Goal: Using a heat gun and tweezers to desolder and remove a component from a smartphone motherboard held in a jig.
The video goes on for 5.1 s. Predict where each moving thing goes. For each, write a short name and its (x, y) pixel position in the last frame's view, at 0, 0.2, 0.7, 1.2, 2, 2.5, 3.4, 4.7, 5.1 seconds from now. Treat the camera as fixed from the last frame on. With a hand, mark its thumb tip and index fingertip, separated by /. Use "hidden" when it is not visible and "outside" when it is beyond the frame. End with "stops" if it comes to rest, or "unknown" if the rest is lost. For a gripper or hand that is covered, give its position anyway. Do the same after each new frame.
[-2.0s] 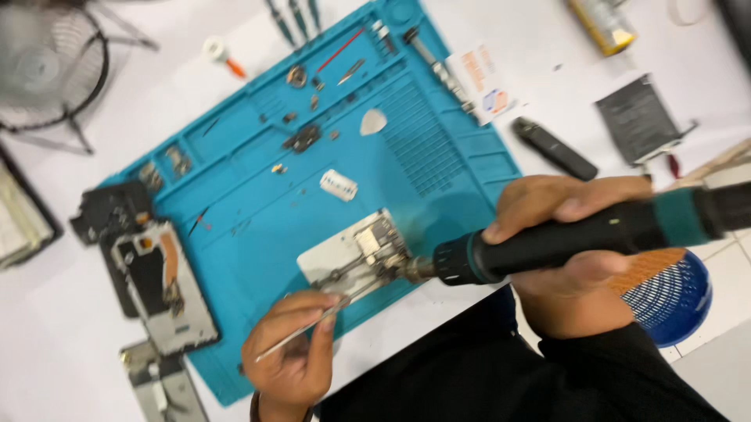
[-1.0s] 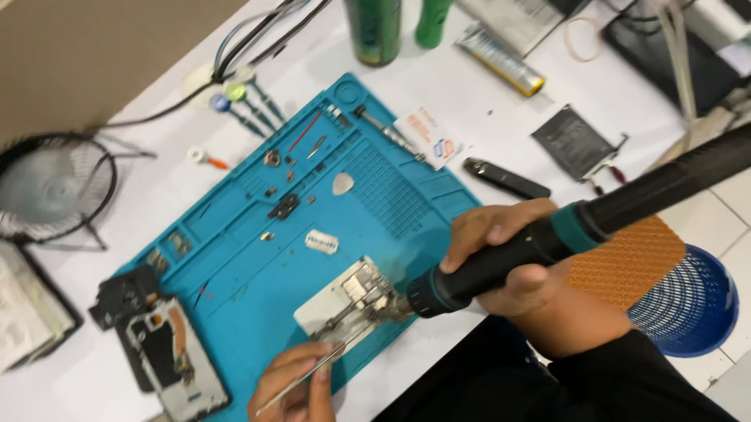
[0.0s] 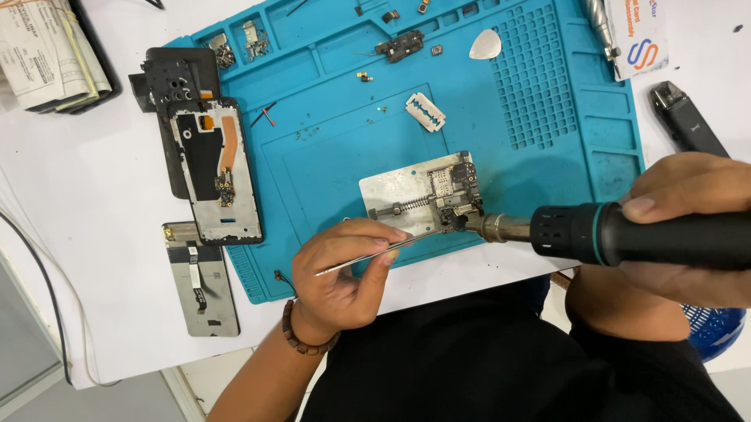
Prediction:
black and teal hot air gun: (648, 236) (646, 234) (649, 235) (651, 235) (645, 239) (644, 238) (657, 237) outside outside
thin metal tweezers: (380, 252) (381, 251) (383, 252) (379, 253) (383, 254) (384, 254) (387, 250) (399, 257) (395, 253)
left hand: (393, 251)/(386, 246) (392, 251)/(386, 248) (392, 251)/(385, 247) (391, 251)/(383, 249) (394, 252)/(387, 250) (395, 253)/(388, 252) (397, 248)/(392, 245) (404, 251)/(402, 252) (396, 254)/(394, 247)
right hand: (744, 277)/(646, 220) outside/(643, 221) outside/(700, 201) outside/(646, 218) (687, 271)/(636, 208) (612, 226)/(632, 210) outside/(719, 209) outside outside

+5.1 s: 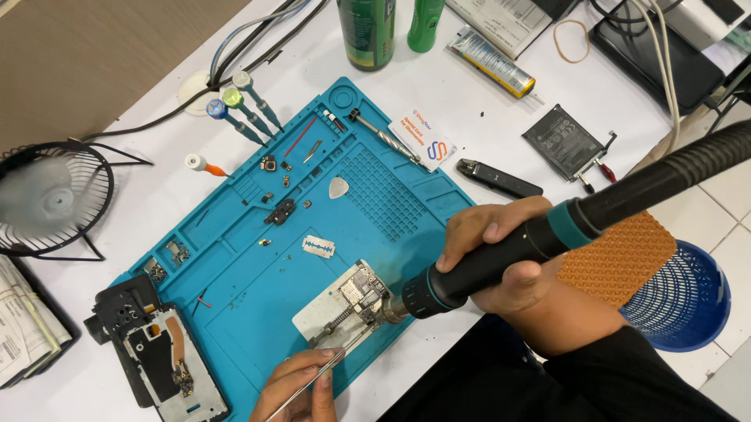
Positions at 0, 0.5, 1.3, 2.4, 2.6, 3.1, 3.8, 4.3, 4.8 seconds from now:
black and teal hot air gun: (489, 261) (485, 266) (486, 262) (489, 267) (467, 278) (469, 276) (485, 262) (491, 267) (491, 276)
thin metal tweezers: (320, 372) (316, 379) (315, 371) (316, 375) (309, 375) (306, 378) (317, 370) stops

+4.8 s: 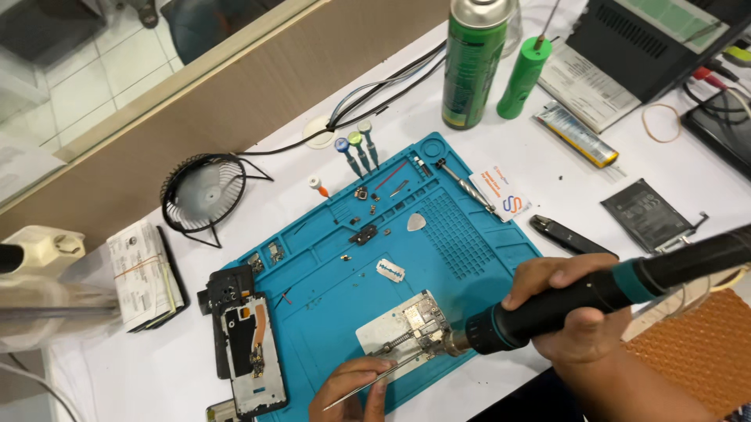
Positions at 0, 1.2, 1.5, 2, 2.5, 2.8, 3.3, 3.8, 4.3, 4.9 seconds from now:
black and teal hot air gun: (553, 311) (525, 315) (525, 318) (523, 318) (533, 319) (530, 319) (529, 320) (538, 322) stops
right hand: (593, 315)/(561, 281) (599, 325)/(558, 279) (594, 320)/(553, 281) (594, 331)/(543, 277) (553, 314)/(529, 310) (567, 316)/(526, 306) (571, 323)/(525, 305) (526, 317)/(521, 303) (538, 340)/(515, 300) (543, 347)/(517, 302)

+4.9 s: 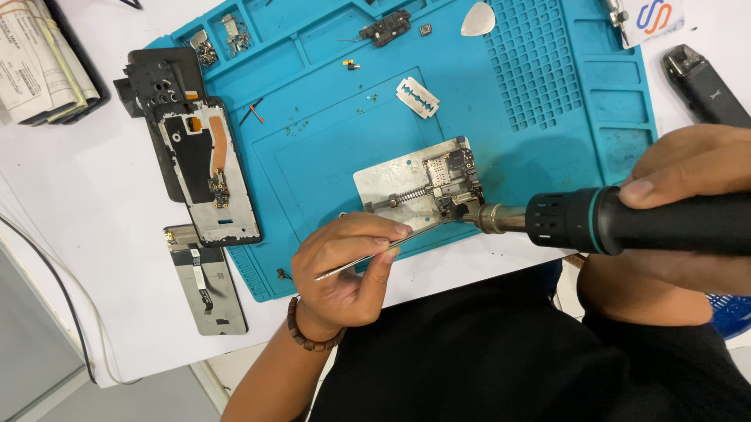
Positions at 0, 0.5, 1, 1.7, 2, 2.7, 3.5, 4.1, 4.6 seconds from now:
right hand: (622, 244)/(628, 184) (623, 214)/(631, 184) (626, 218)/(634, 187) (624, 220)/(630, 179) (620, 223)/(630, 175) (622, 218)/(630, 176) (621, 239)/(625, 177) (627, 223)/(631, 180) (652, 233)/(631, 178)

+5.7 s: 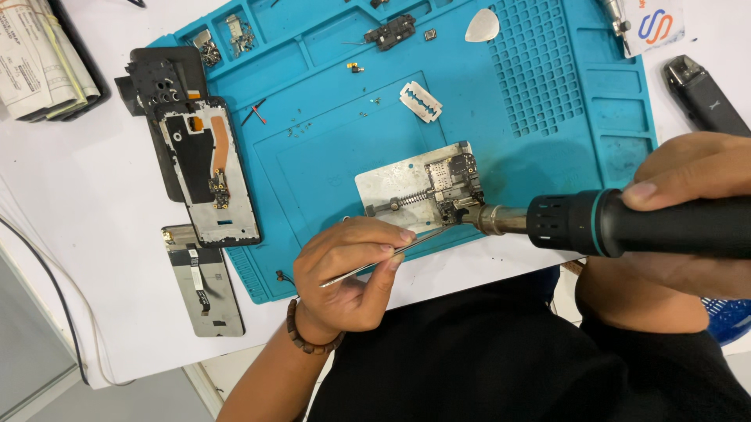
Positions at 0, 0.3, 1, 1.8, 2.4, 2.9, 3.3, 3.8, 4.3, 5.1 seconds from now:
right hand: (658, 226)/(635, 191) (621, 228)/(631, 187) (624, 238)/(637, 185) (623, 236)/(631, 186) (624, 218)/(640, 191) (653, 240)/(640, 191) (627, 227)/(638, 192) (639, 229)/(642, 193) (626, 222)/(643, 197) (628, 212)/(634, 237)

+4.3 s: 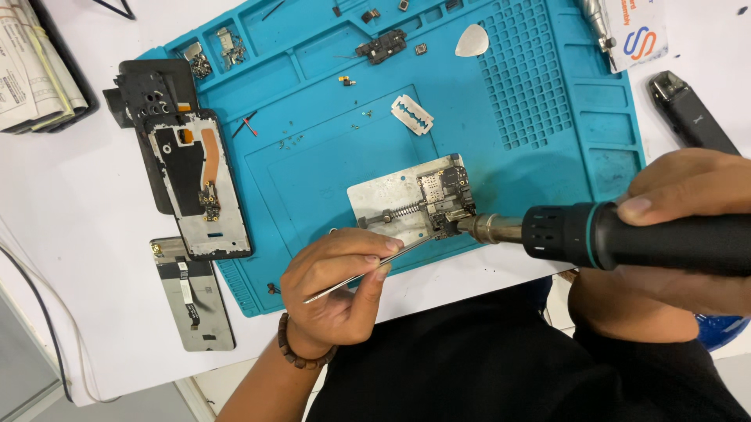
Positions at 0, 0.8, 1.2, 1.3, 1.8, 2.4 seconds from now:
right hand: (615, 235)/(630, 211) (616, 225)/(623, 250) (614, 229)/(634, 225) (610, 234)/(630, 240) (613, 259)/(621, 201) (642, 208)/(650, 226)

